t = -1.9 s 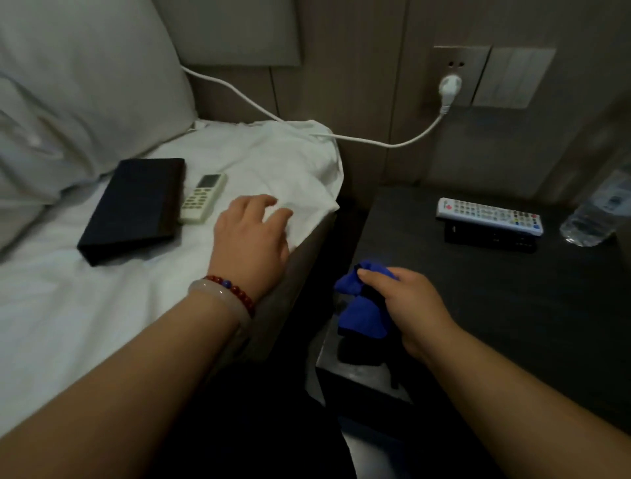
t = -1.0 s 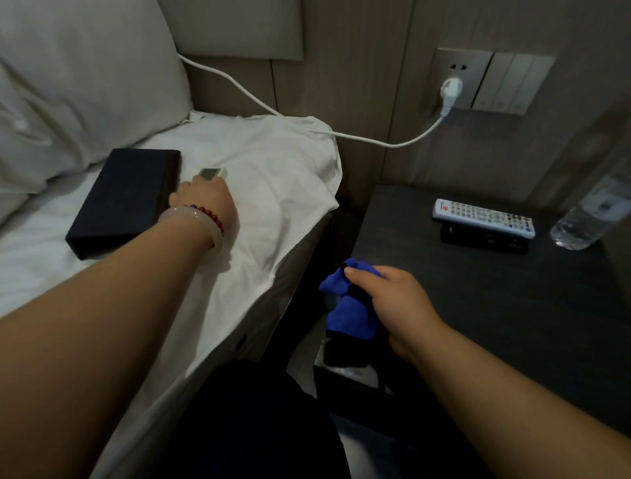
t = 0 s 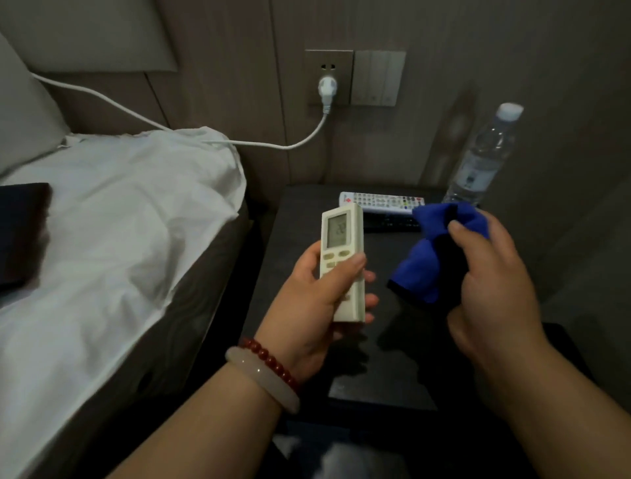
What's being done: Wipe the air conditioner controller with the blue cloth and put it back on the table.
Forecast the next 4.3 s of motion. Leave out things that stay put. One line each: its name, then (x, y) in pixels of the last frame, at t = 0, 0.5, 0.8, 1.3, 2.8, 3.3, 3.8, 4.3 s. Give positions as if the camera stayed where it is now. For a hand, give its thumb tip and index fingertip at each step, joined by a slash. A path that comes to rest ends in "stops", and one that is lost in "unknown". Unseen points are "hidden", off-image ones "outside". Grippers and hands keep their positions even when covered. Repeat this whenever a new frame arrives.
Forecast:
cream air conditioner remote: (342, 263) (385, 249) (408, 274) (379, 248) (382, 275) (370, 251) (374, 257) (391, 244)
blue cloth with black trim: (434, 252) (375, 283) (411, 219) (376, 274) (408, 229) (388, 279) (445, 282) (424, 282)
left hand: (367, 258)/(359, 241) (377, 241)/(397, 237) (404, 261)/(418, 231) (379, 241)/(395, 221) (381, 245)/(427, 261) (385, 228)/(414, 245) (393, 264)/(384, 232) (395, 247)/(392, 223)
right hand: (448, 220)/(445, 203) (400, 301)/(366, 264) (434, 241)/(405, 199) (408, 303)/(368, 266) (427, 254)/(406, 215) (421, 293)/(393, 259) (439, 259)/(426, 241) (414, 257)/(405, 254)

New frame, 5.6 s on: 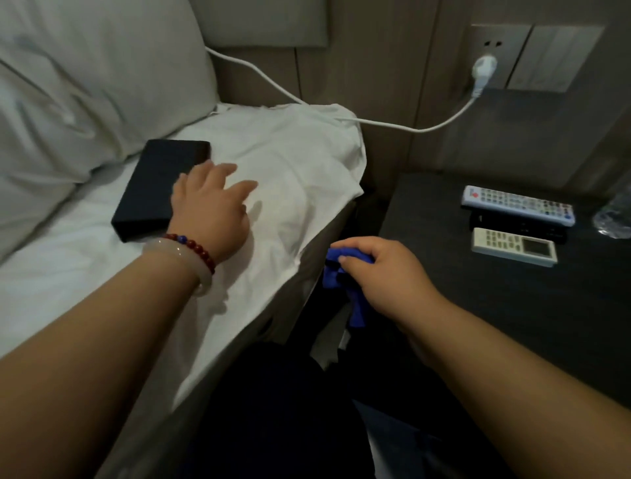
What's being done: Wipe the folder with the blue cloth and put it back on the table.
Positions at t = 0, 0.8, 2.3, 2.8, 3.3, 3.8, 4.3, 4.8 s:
blue cloth with black trim: (347, 281) (329, 284) (479, 226) (500, 216) (453, 312) (591, 301) (576, 237) (564, 181)
dark navy folder with brown edge: (158, 186) (171, 183) (506, 294) (533, 276) (507, 227) (482, 232) (514, 217) (598, 298)
left hand: (244, 206)/(254, 180) (224, 229)/(233, 180) (471, 320)/(458, 291) (515, 297)/(475, 278) (457, 204)/(454, 224) (422, 228)/(453, 243) (542, 245)/(492, 231) (524, 297)/(526, 246)
right hand: (348, 256)/(330, 244) (329, 264)/(307, 252) (506, 252)/(478, 218) (521, 244)/(498, 199) (499, 318)/(455, 290) (593, 242)/(576, 231) (467, 322)/(469, 262) (574, 199)/(570, 146)

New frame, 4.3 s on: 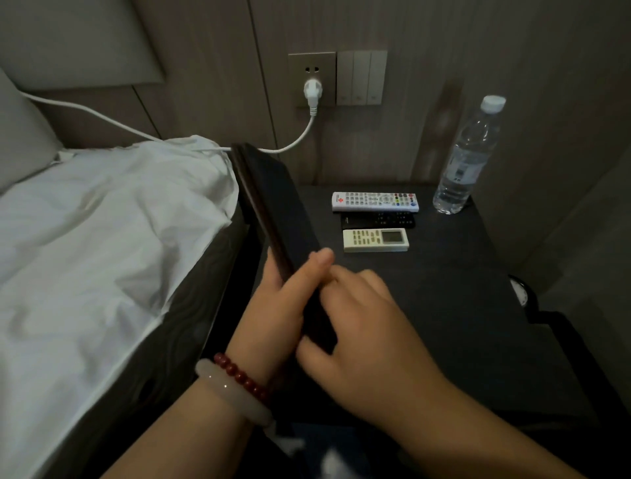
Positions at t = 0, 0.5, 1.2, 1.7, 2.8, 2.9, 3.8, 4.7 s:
blue cloth with black trim: (371, 233) (356, 186) (334, 285) (361, 267) (345, 252) (335, 248) (371, 272) (380, 278)
dark navy folder with brown edge: (286, 237) (349, 297) (295, 226) (280, 211) (298, 250) (294, 242) (297, 227) (297, 227)
left hand: (336, 250)/(321, 240) (332, 301)/(333, 251) (284, 231)/(287, 202) (268, 205)/(269, 177) (305, 354)/(314, 280) (297, 324)/(308, 260) (343, 243)/(343, 222) (338, 252)/(344, 261)
right hand: (294, 337)/(299, 275) (367, 200)/(352, 157) (354, 282)/(334, 241) (375, 286)/(356, 244) (319, 248)/(315, 246) (309, 240)/(307, 248) (371, 234)/(356, 230) (429, 228)/(410, 243)

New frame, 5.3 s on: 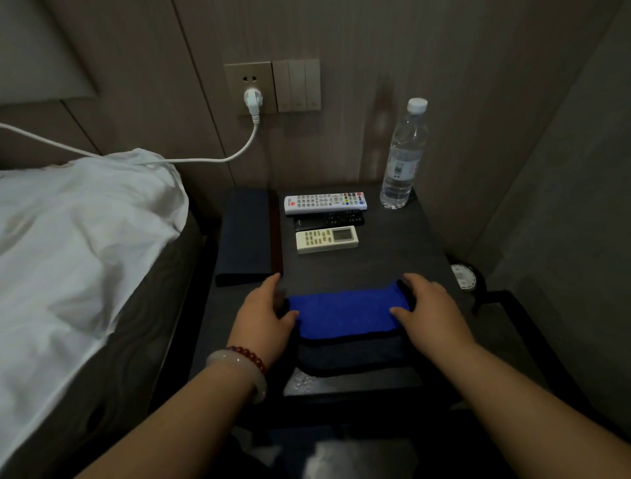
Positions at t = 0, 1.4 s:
blue cloth with black trim: (348, 324) (357, 340)
left hand: (296, 311)/(281, 274) (344, 350)/(336, 304)
right hand: (392, 307)/(403, 275) (377, 344)/(374, 296)

